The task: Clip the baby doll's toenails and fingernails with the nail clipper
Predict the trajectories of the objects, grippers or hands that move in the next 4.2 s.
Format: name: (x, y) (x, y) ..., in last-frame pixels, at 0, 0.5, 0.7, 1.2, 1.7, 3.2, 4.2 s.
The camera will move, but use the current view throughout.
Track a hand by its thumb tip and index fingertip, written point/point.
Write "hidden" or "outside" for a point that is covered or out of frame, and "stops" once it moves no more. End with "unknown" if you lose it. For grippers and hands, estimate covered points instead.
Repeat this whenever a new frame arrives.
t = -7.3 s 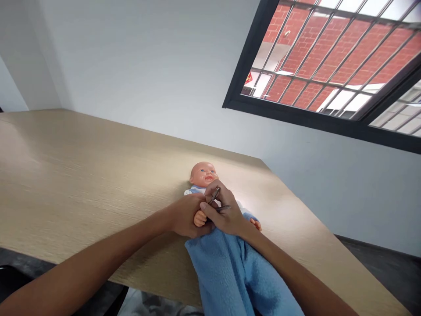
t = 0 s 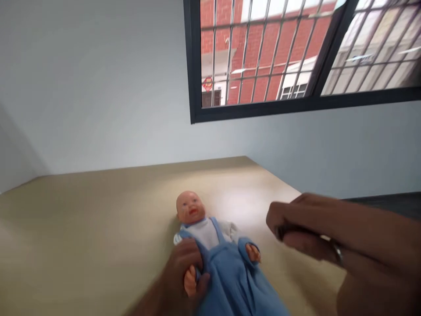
metal nail clipper: (309, 241) (242, 215) (201, 282) (201, 263) (206, 253) (207, 247) (207, 248)
left hand: (203, 271)/(200, 266) (207, 275)/(197, 276) unknown
right hand: (292, 224)/(275, 208) (225, 218)/(220, 223) (195, 300)/(189, 283) (194, 284)/(198, 262) (196, 268)/(205, 258) (197, 252)/(207, 251) (198, 252)/(207, 251)

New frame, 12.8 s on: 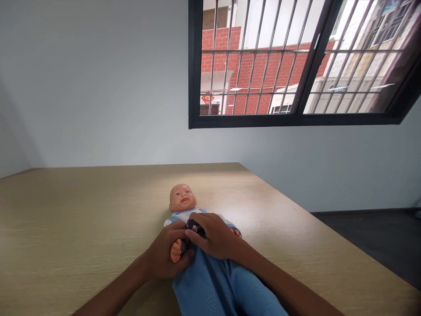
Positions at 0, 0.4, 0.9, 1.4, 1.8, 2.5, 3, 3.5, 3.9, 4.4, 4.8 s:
right hand: (187, 231)/(192, 230) (187, 231)/(193, 230) (187, 231)/(194, 230) (187, 231)/(193, 230) (187, 232)/(194, 229) (186, 232)/(195, 230) (187, 228)/(193, 221) (187, 231)/(190, 221) (186, 236)/(193, 233) (186, 241)/(195, 229) (188, 247)/(195, 228)

